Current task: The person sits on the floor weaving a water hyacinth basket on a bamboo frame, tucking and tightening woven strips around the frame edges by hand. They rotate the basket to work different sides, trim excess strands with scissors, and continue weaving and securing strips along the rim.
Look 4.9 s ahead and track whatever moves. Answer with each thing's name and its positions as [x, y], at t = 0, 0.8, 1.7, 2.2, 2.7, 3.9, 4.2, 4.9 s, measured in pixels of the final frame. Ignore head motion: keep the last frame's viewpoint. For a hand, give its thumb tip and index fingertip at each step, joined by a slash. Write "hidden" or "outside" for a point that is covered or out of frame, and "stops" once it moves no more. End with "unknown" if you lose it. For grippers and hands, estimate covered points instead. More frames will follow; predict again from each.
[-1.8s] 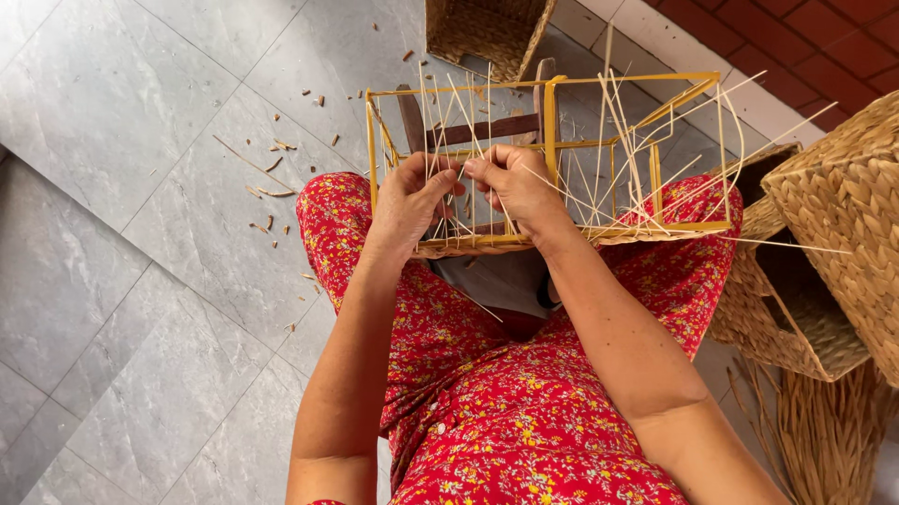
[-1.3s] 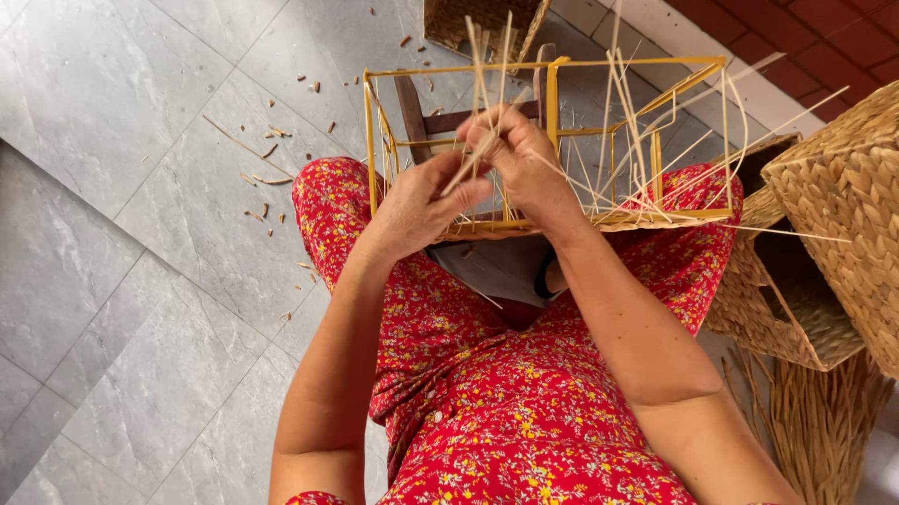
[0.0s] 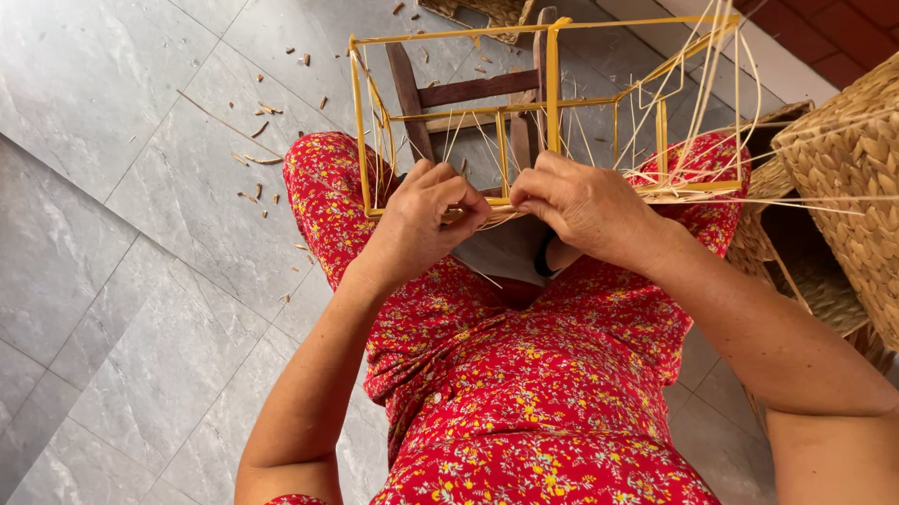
partly woven basket with yellow frame: [548, 123] [548, 126] [548, 127] [550, 124] [549, 130] [518, 136] [515, 135] [511, 136]
left hand: [477, 218]/[475, 209] [486, 204]/[475, 197] [465, 101]/[472, 124] [317, 67]/[280, 20] [422, 213]/[413, 180] [591, 149]/[580, 144] [606, 140]/[592, 138] [614, 133]/[612, 137]
right hand: [525, 209]/[524, 196] [538, 218]/[561, 212] [522, 398]/[496, 365] [545, 326]/[530, 303] [560, 292]/[550, 270] [652, 95]/[635, 85] [650, 55]/[634, 42] [630, 168]/[629, 152]

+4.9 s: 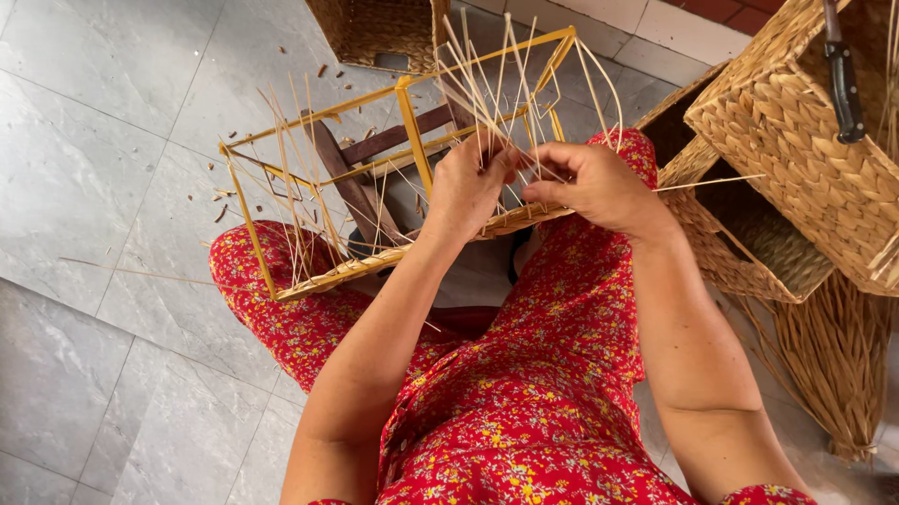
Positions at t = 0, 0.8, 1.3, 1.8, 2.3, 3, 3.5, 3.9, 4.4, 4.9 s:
left hand: [507, 152]/[508, 155] [485, 116]/[488, 112] [484, 117]/[491, 120] [534, 168]/[530, 128] [564, 199]/[568, 193] [549, 223]/[548, 213] [546, 208]/[547, 180] [556, 201]/[548, 201] [537, 161]/[539, 177] [539, 115]/[542, 115]
right hand: [527, 184]/[527, 167] [547, 89]/[542, 60] [531, 103]/[515, 93] [486, 111]/[477, 110] [547, 206]/[516, 186] [600, 208]/[596, 197] [589, 192]/[604, 179] [606, 207]/[606, 222] [612, 191]/[588, 213] [605, 227]/[594, 224]

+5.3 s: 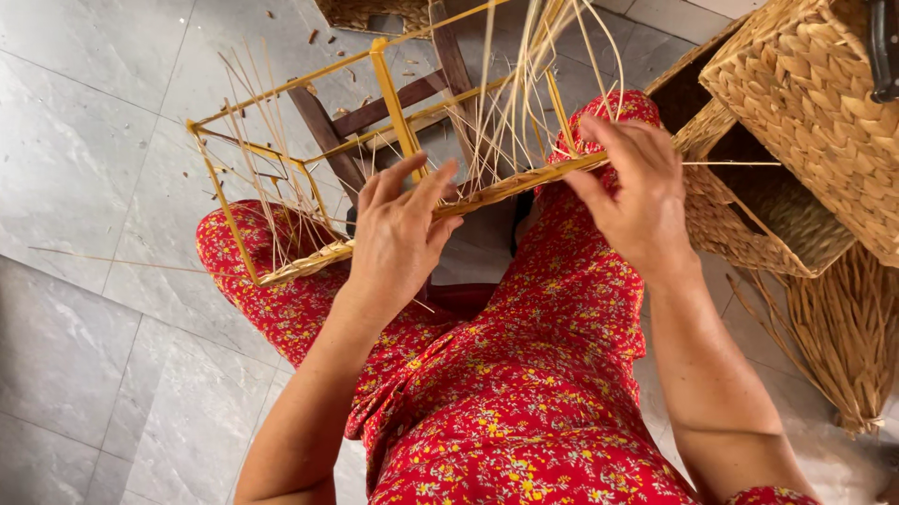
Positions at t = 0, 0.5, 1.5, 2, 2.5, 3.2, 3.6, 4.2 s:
left hand: [456, 219]/[452, 172] [469, 210]/[462, 202] [479, 201]/[478, 192] [491, 204]/[484, 186] [483, 205]/[480, 185] [461, 210]/[464, 192] [372, 259]/[369, 245] [412, 217]/[404, 216]
right hand: [570, 173]/[587, 127] [617, 129]/[615, 133] [545, 172]/[548, 158] [542, 178]/[544, 153] [551, 160]/[549, 156] [553, 168]/[556, 163] [584, 197]/[570, 210] [474, 213]/[464, 203]

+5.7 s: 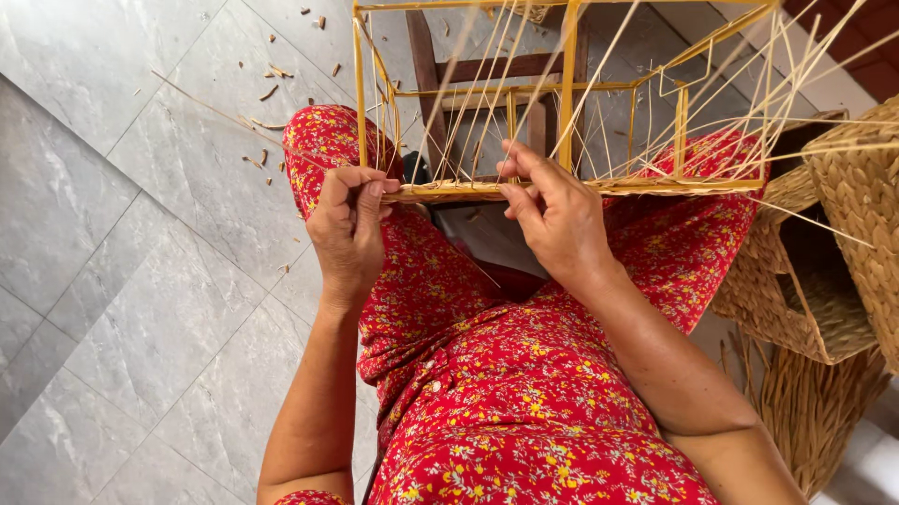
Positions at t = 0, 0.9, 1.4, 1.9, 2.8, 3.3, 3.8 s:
partly woven basket with yellow frame: [562, 105] [563, 102] [567, 102] [568, 104] [564, 125] [569, 202] [571, 196]
left hand: [378, 174]/[379, 175] [448, 188]/[436, 175] [428, 185]/[427, 174] [405, 179]/[410, 166] [391, 187]/[389, 159] [392, 289]/[388, 288] [411, 297]/[407, 299]
right hand: [505, 185]/[507, 140] [489, 181]/[492, 175] [461, 188]/[466, 167] [503, 182]/[505, 182] [728, 211]/[734, 185] [737, 308]/[752, 295] [729, 298]/[726, 286]

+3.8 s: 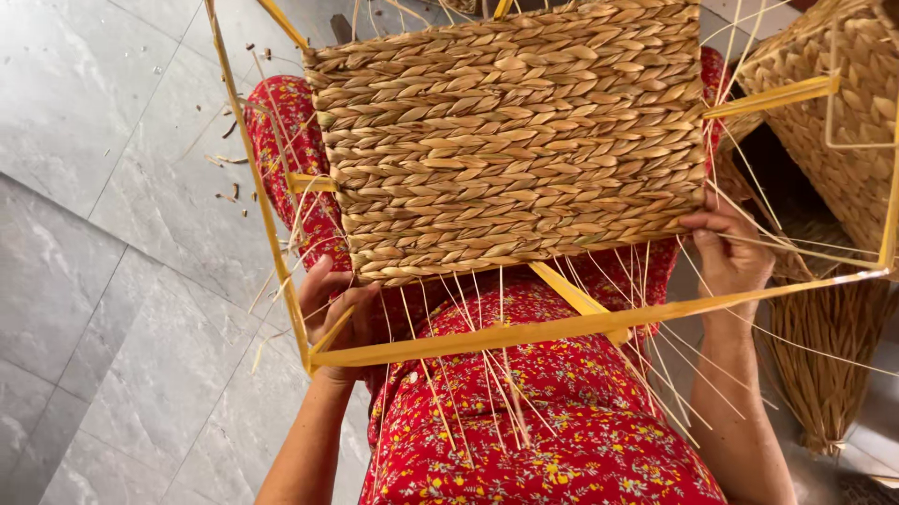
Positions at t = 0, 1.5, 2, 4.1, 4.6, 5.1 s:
partly woven basket with yellow frame: [513, 157] [507, 158] [466, 155] [494, 168] [497, 164] [496, 172]
dark metal scissors: hidden hidden outside [892, 397] [636, 229] [571, 149]
left hand: [373, 287]/[367, 289] [359, 289]/[358, 286] [351, 287]/[343, 286] unknown
right hand: [698, 232]/[691, 220] [464, 237]/[431, 195] [800, 319]/[774, 307] [843, 428]/[816, 375] [629, 278]/[637, 209] [573, 200]/[575, 129]

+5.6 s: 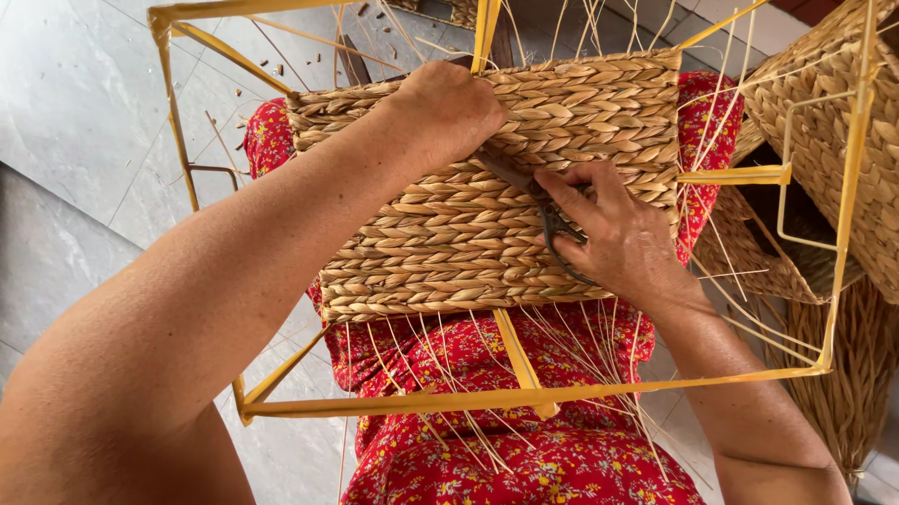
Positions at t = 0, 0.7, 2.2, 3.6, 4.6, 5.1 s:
partly woven basket with yellow frame: [489, 196] [492, 195] [496, 198] [493, 196] [509, 192] [486, 196]
dark metal scissors: [538, 194] [583, 194] [534, 194] [532, 197] [537, 195] [601, 220]
left hand: [463, 132]/[464, 129] [462, 129]/[464, 123] [446, 148]/[448, 137] [459, 143]/[471, 113] [479, 134]/[493, 94] [494, 127]/[489, 94]
right hand: [556, 239]/[542, 173] [562, 224]/[577, 165] [558, 242]/[539, 179] [548, 236]/[529, 178] [559, 231]/[533, 170] [589, 256]/[608, 200]

